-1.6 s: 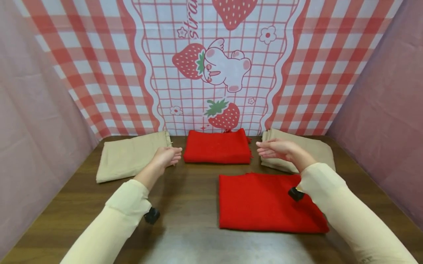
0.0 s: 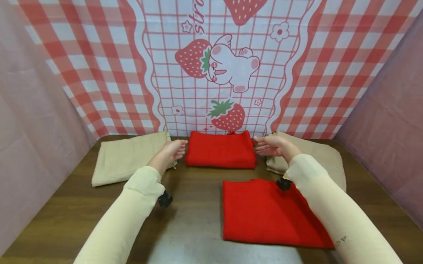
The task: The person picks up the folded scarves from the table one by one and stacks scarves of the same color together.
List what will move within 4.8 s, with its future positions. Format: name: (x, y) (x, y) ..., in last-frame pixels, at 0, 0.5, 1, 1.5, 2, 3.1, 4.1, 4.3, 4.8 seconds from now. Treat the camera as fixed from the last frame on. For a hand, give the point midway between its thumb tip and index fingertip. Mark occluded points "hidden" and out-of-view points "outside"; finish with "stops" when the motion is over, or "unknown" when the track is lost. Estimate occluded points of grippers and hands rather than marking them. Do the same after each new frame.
left hand: (192, 144) (194, 146) (197, 145) (200, 147) (201, 147) (201, 145) (200, 146) (201, 146) (205, 148)
right hand: (260, 140) (259, 143) (248, 144) (247, 145) (247, 147) (253, 145) (255, 146) (256, 147) (259, 149)

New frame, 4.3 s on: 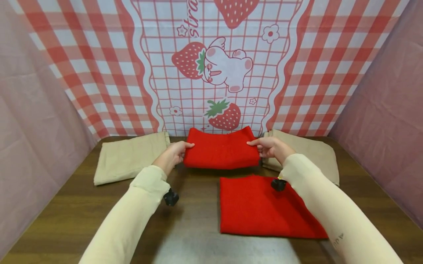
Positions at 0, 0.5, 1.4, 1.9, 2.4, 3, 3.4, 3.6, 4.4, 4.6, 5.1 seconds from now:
folded red scarf: (221, 150) (223, 151) (224, 151) (226, 153) (227, 154) (229, 156) (232, 158) (234, 159) (236, 163) (239, 164) (243, 167)
left hand: (199, 145) (203, 146) (201, 146) (201, 147) (200, 149) (203, 152) (204, 153) (205, 153) (207, 156) (208, 157) (211, 159)
right hand: (251, 144) (254, 146) (256, 145) (258, 146) (260, 149) (263, 149) (266, 150) (269, 151) (273, 155) (275, 156) (280, 160)

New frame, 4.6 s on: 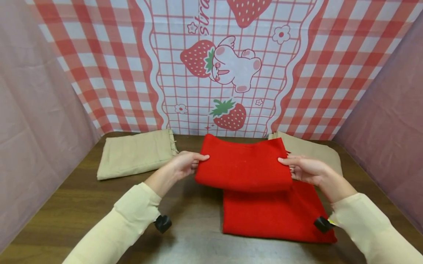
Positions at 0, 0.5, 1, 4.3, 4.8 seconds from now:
folded red scarf: (244, 165) (248, 168) (252, 170) (276, 199) (275, 201)
left hand: (213, 157) (216, 159) (220, 161) (238, 192) (234, 198)
right hand: (281, 159) (286, 163) (291, 165) unknown

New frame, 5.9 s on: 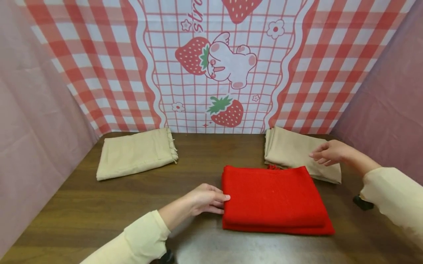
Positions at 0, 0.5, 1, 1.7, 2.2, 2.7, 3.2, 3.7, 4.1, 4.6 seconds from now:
folded beige scarf: (302, 153) (302, 153) (302, 153) (299, 152) (282, 150) (262, 149) (245, 148) (228, 148) stops
left hand: (233, 196) (232, 197) (233, 196) (233, 196) (233, 197) (233, 197) (232, 197) (229, 193) (215, 161) (201, 140)

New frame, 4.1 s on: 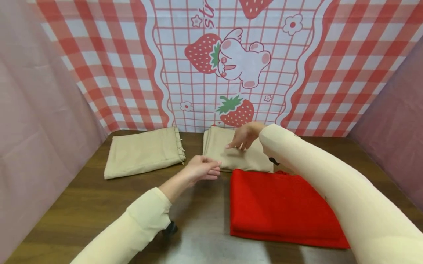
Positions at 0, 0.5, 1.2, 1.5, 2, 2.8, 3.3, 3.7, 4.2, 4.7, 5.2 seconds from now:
folded beige scarf: (237, 150) (238, 151) (238, 151) (238, 151) (237, 151) (237, 151) (235, 150) (234, 149) (231, 146) (225, 148) (214, 150)
left hand: (223, 164) (210, 141) (205, 144) (205, 145) (213, 145) (216, 144) (217, 144) (216, 142) (209, 140) (202, 139) (192, 141)
right hand: (234, 146) (256, 138) (272, 140) (271, 144) (267, 145) (265, 147) (266, 142) (266, 140) (259, 136) (256, 137) (250, 139)

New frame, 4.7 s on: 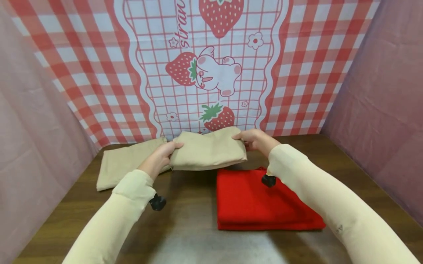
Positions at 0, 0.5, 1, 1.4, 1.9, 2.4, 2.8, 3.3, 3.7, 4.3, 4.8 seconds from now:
folded beige scarf: (208, 150) (197, 152) (185, 160) (174, 169) (162, 179) (159, 189) (160, 198) (160, 202) (161, 205) stops
left hand: (187, 144) (177, 146) (165, 153) (155, 160) (144, 169) (140, 177) (140, 187) (138, 196) (135, 204) (127, 199) (110, 176)
right hand: (236, 138) (228, 140) (219, 148) (209, 155) (199, 165) (195, 175) (195, 184) (196, 190) (198, 190) (201, 179) (189, 169)

